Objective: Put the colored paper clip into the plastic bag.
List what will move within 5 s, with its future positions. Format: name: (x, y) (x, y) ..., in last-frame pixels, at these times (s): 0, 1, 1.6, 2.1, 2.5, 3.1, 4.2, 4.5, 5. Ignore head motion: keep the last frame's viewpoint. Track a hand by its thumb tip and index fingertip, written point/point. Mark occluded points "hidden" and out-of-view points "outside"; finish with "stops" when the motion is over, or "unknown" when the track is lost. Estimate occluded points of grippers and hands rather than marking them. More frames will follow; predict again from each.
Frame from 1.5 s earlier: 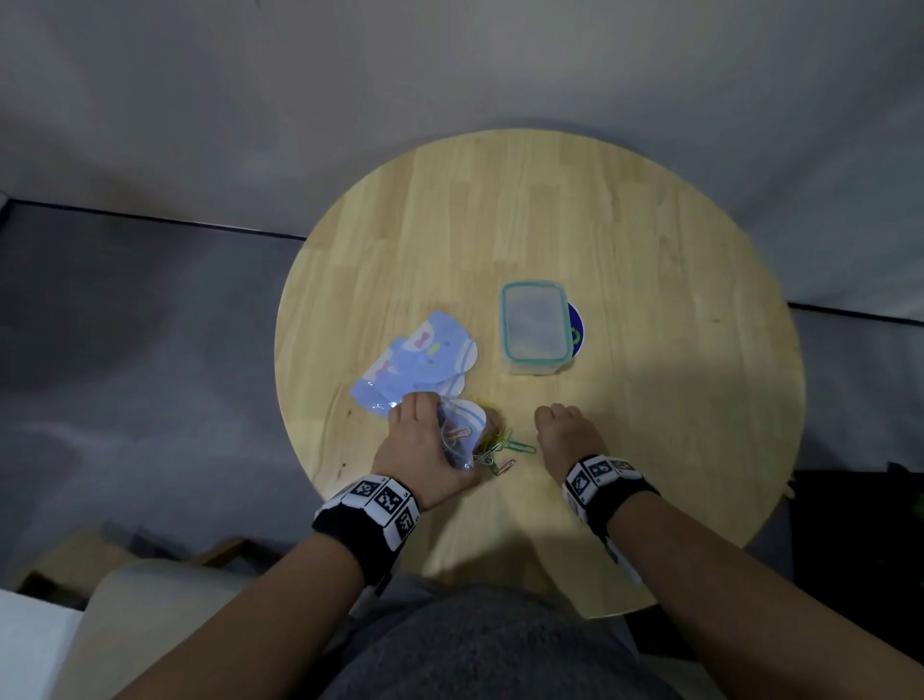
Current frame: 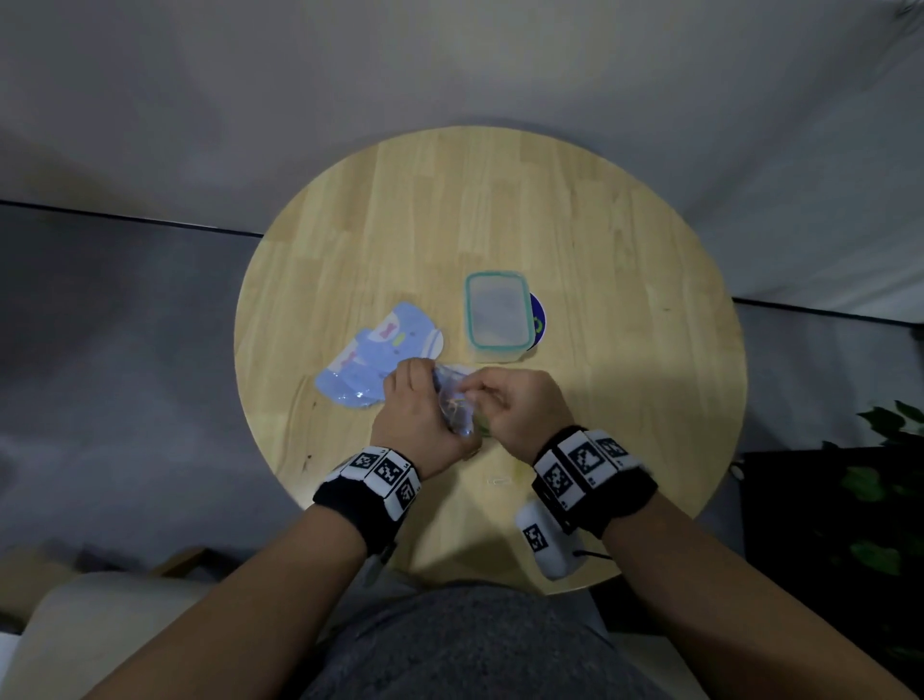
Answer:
clear and blue zip bag of paper clips: (456, 403) (434, 413) (416, 413) (416, 412) (432, 412) (465, 401) (422, 412) stops
left hand: (471, 425)/(435, 384) (444, 446)/(409, 403) (431, 445)/(391, 399) (434, 445)/(391, 400) (445, 443)/(408, 402) (488, 429)/(451, 385) (445, 442)/(397, 398) (450, 440)/(403, 392) (448, 438)/(406, 393)
right hand: (474, 395)/(458, 389) (509, 446)/(514, 431) (460, 461)/(471, 412) (498, 457)/(494, 447) (498, 426)/(503, 428) (469, 393)/(474, 388) (499, 437)/(493, 427) (497, 437)/(496, 426) (511, 415)/(505, 413)

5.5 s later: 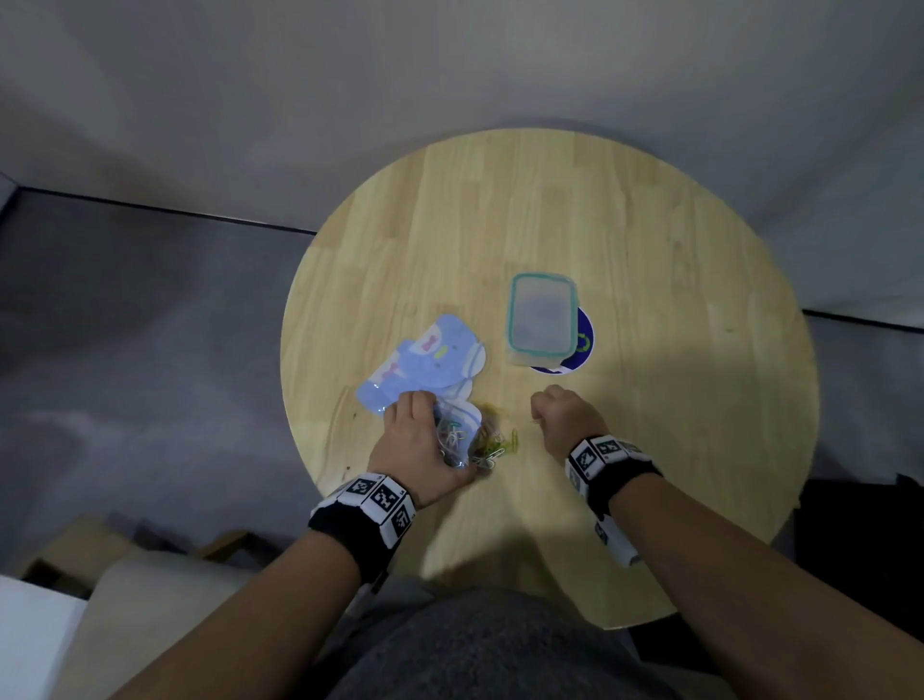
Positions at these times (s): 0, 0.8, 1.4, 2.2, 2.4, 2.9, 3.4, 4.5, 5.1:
clear and blue zip bag of paper clips: (459, 430) (480, 429) (460, 432) (466, 430) (482, 427) (503, 421) (501, 407) (523, 423) (522, 424)
colored paper clips: (497, 446) (497, 446) (497, 446) (509, 444) (531, 418) (522, 427) (499, 420) hidden hidden
left hand: (479, 462)/(435, 413) (495, 463)/(460, 410) (488, 467)/(441, 416) (479, 465)/(440, 415) (496, 465)/(456, 411) (519, 455)/(486, 400) (500, 432)/(478, 393) (518, 430)/(519, 402) (525, 430)/(527, 398)
right hand: (555, 425)/(543, 420) (501, 421)/(511, 409) (520, 435)/(547, 428) (522, 450)/(514, 435) (536, 430)/(531, 411) (533, 433)/(528, 425) (495, 437)/(498, 409) (539, 423)/(521, 409) (547, 428)/(531, 415)

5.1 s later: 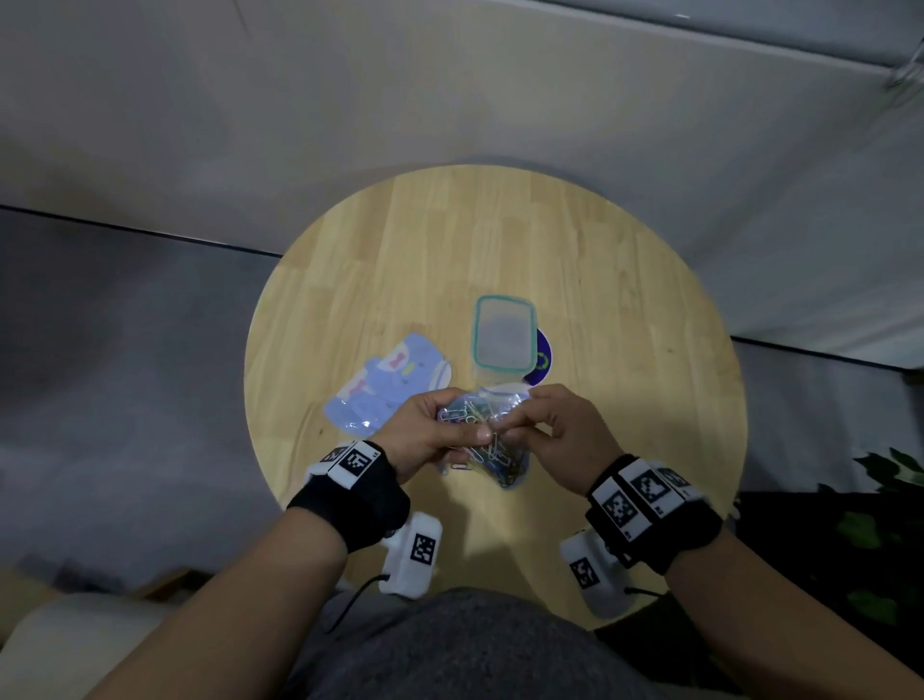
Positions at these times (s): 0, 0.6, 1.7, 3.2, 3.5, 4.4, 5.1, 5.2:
clear and blue zip bag of paper clips: (488, 433) (487, 431) (476, 391) (415, 446) (448, 428) (388, 448) (402, 449) (404, 448)
colored paper clips: hidden (466, 466) (466, 466) (476, 464) (467, 391) (428, 445) (440, 456) (440, 456)
left hand: (490, 438)/(492, 408) (489, 423)/(484, 405) (503, 437)/(460, 340) (436, 477)/(396, 432) (460, 464)/(424, 411) (407, 473)/(365, 431) (417, 481)/(375, 428) (419, 480)/(378, 428)
right hand: (511, 436)/(496, 424) (502, 428)/(495, 402) (489, 395)/(478, 389) (489, 469)/(484, 460) (467, 401)/(477, 395) (423, 471)/(445, 433) (464, 463)/(461, 449) (467, 465)/(464, 450)

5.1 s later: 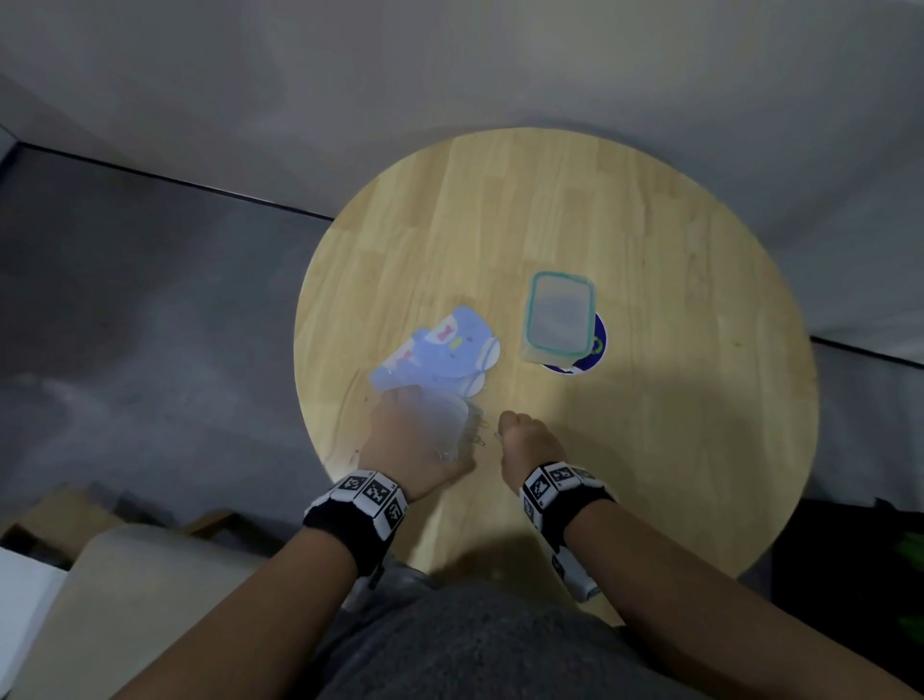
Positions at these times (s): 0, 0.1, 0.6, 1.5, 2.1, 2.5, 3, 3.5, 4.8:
clear and blue zip bag of paper clips: (449, 424) (451, 423) (455, 424) (459, 413) (431, 406) (443, 408) (424, 418) (411, 420) (448, 404)
colored paper clips: (484, 434) (484, 434) (504, 442) (485, 432) (470, 425) (469, 423) (467, 422) (461, 434) hidden
left hand: (463, 459)/(422, 401) (466, 458)/(425, 401) (463, 458)/(432, 406) (476, 445)/(439, 400) (447, 440)/(405, 395) (469, 441)/(425, 390) (436, 445)/(397, 403) (427, 448)/(391, 407) (475, 436)/(429, 382)
right hand: (508, 444)/(506, 429) (511, 446)/(508, 430) (512, 447)/(510, 431) (533, 421)/(533, 423) (528, 471)/(528, 455) (463, 407)/(460, 397) (469, 446)/(481, 397) (478, 436)/(475, 423) (516, 382)/(506, 378)

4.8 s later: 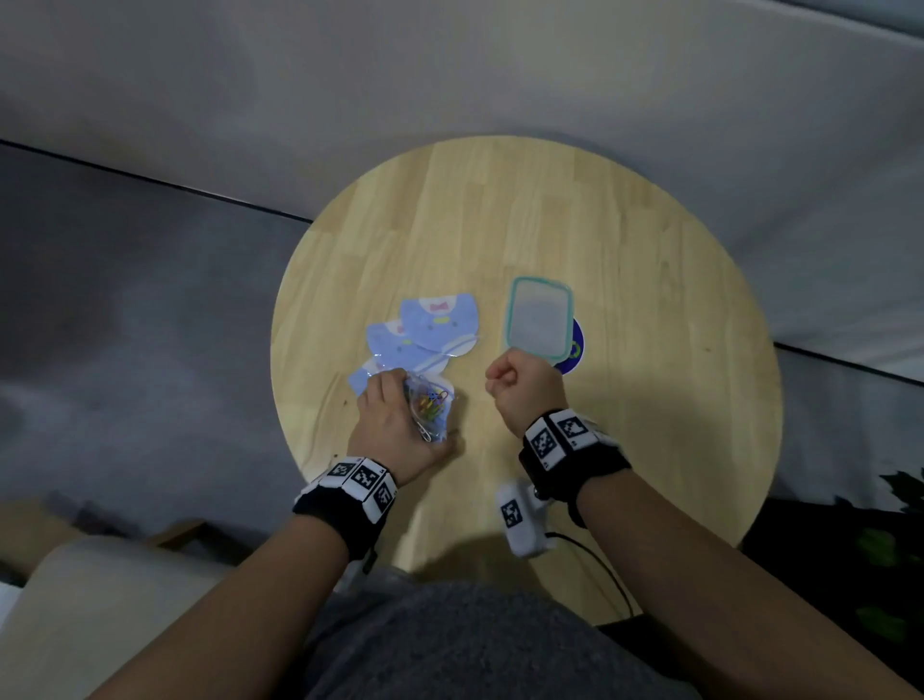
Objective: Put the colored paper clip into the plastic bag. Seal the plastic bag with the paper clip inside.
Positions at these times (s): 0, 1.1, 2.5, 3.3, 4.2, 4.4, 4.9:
clear and blue zip bag of paper clips: (429, 407) (424, 419) (551, 389) (589, 380) (605, 387) (607, 399) (623, 384)
left hand: (456, 439)/(409, 386) (451, 455)/(401, 403) (559, 413)/(553, 394) (594, 363)/(596, 357) (617, 349)/(613, 352) (624, 364)/(614, 370) (643, 356)/(633, 357)
right hand: (496, 385)/(487, 381) (476, 416)/(474, 408) (570, 391)/(563, 359) (600, 365)/(598, 323) (628, 402)/(629, 369) (629, 391)/(630, 393) (654, 387)/(678, 384)

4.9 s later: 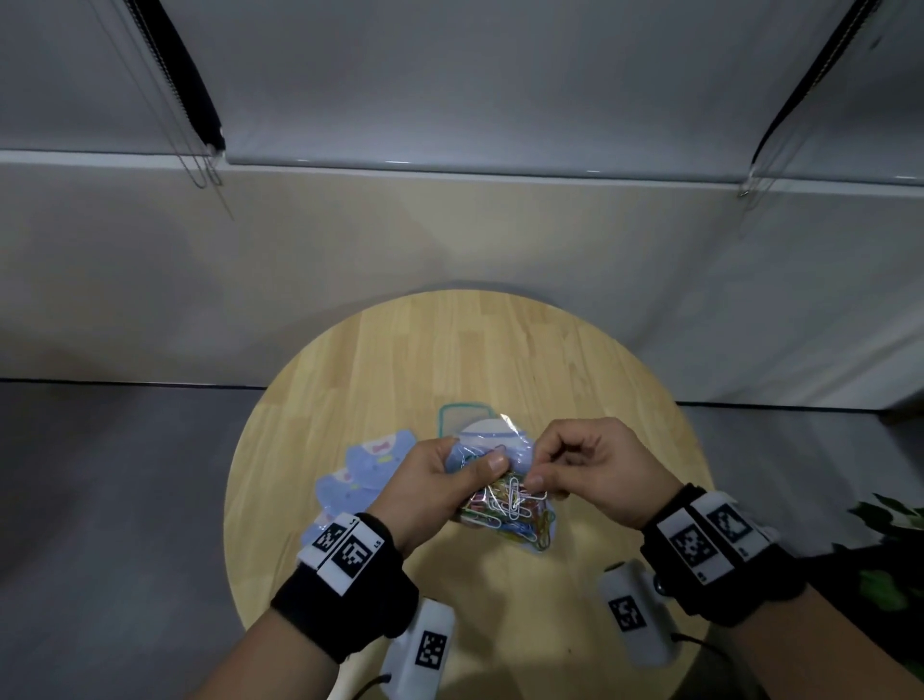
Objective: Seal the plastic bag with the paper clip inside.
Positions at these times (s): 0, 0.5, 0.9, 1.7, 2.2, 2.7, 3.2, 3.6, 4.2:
clear and blue zip bag of paper clips: (501, 486) (503, 484) (508, 480) (499, 507) (498, 520) (504, 513) (507, 515) (505, 517) (517, 516)
left hand: (508, 460)/(510, 461) (503, 450)/(510, 450) (507, 447)/(514, 437) (518, 471)/(507, 475) (512, 478)/(501, 484) (511, 470)/(503, 477) (522, 471)/(507, 478) stops
right hand: (526, 483)/(538, 476) (519, 468)/(503, 425) (517, 461)/(520, 471) (527, 467)/(537, 475) (525, 481)/(533, 489) (529, 470)/(537, 481) (521, 474)/(527, 478) (522, 477)/(528, 481) (523, 476)/(532, 484)

